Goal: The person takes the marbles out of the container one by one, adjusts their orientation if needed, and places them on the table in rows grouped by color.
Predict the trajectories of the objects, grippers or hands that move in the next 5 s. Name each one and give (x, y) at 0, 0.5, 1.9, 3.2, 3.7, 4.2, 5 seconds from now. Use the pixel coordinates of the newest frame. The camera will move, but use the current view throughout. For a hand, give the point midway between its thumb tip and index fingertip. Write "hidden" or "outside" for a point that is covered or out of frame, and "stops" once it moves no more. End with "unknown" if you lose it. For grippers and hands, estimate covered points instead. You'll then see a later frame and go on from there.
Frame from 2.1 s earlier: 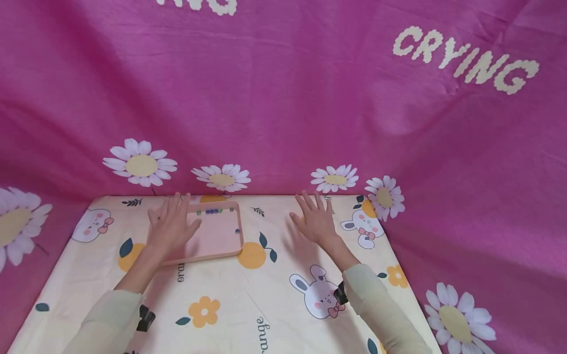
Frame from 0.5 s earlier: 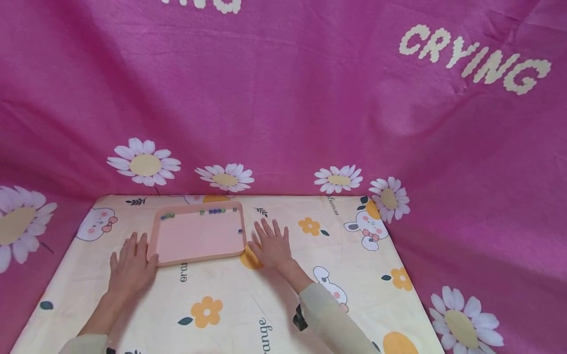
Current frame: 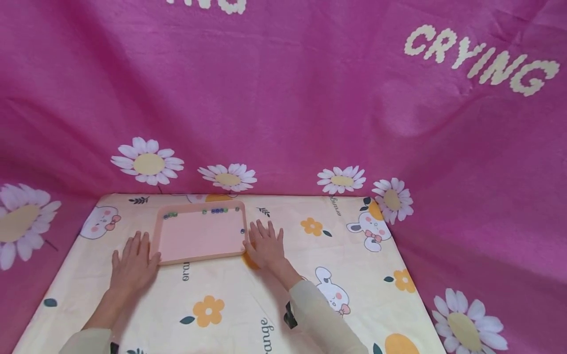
pink rectangular tray: (200, 233) (200, 233) (201, 234) (216, 235) (226, 235) (231, 236) (242, 234)
left hand: (162, 240) (163, 241) (163, 240) (179, 240) (187, 238) (194, 238) (205, 237)

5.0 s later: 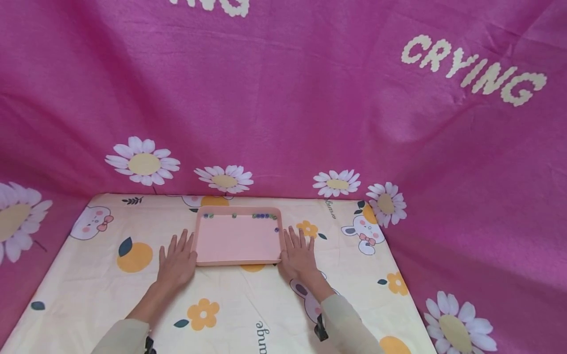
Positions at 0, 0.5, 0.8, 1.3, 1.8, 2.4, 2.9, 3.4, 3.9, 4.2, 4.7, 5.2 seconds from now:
pink rectangular tray: (238, 236) (247, 238) (251, 239) (257, 240) stops
left hand: (201, 238) (210, 239) (215, 241) (221, 244) (226, 245) (228, 244) unknown
right hand: (287, 236) (295, 237) (298, 238) (303, 239) (309, 241) (309, 241) (309, 241) (309, 240) (306, 239) stops

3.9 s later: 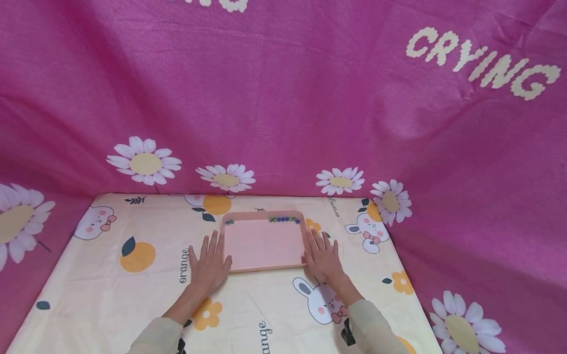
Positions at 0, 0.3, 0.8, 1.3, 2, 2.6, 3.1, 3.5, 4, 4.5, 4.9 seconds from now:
left hand: (233, 242) (233, 242) (237, 235) (260, 231) (267, 230) (271, 225) (274, 221) stops

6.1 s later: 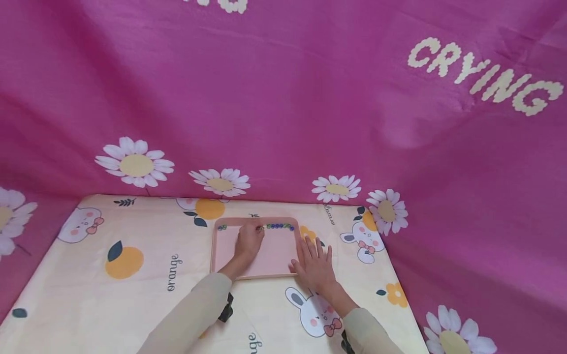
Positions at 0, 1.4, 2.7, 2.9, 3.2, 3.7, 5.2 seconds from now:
green glass marble: (264, 227) (237, 293) (231, 305) stops
left hand: (267, 227) (244, 287) (241, 298) (241, 298) (239, 296) (240, 297) (264, 242)

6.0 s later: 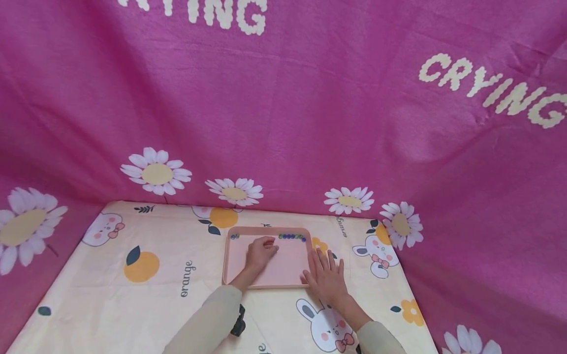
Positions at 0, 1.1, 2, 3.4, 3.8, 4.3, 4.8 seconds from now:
green glass marble: (280, 236) (280, 236) (280, 236) (280, 236) (280, 238) (282, 263) (275, 288)
left hand: (281, 240) (284, 234) (285, 234) (283, 236) (284, 237) (287, 257) (282, 285)

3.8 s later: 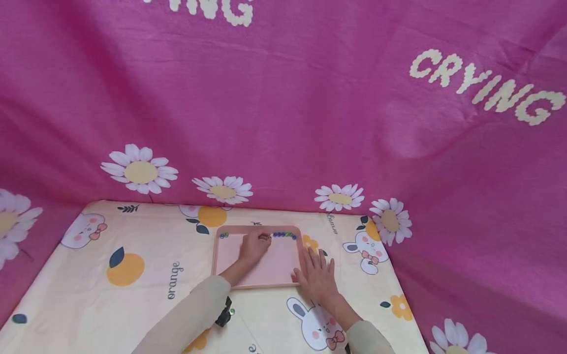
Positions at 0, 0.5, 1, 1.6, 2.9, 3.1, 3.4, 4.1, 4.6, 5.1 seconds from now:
green glass marble: (270, 237) (272, 262) (266, 288) (256, 305) (250, 309) stops
left hand: (275, 236) (278, 256) (273, 284) (264, 298) (257, 303) (257, 303) (257, 303) (266, 296) (286, 261) (293, 249)

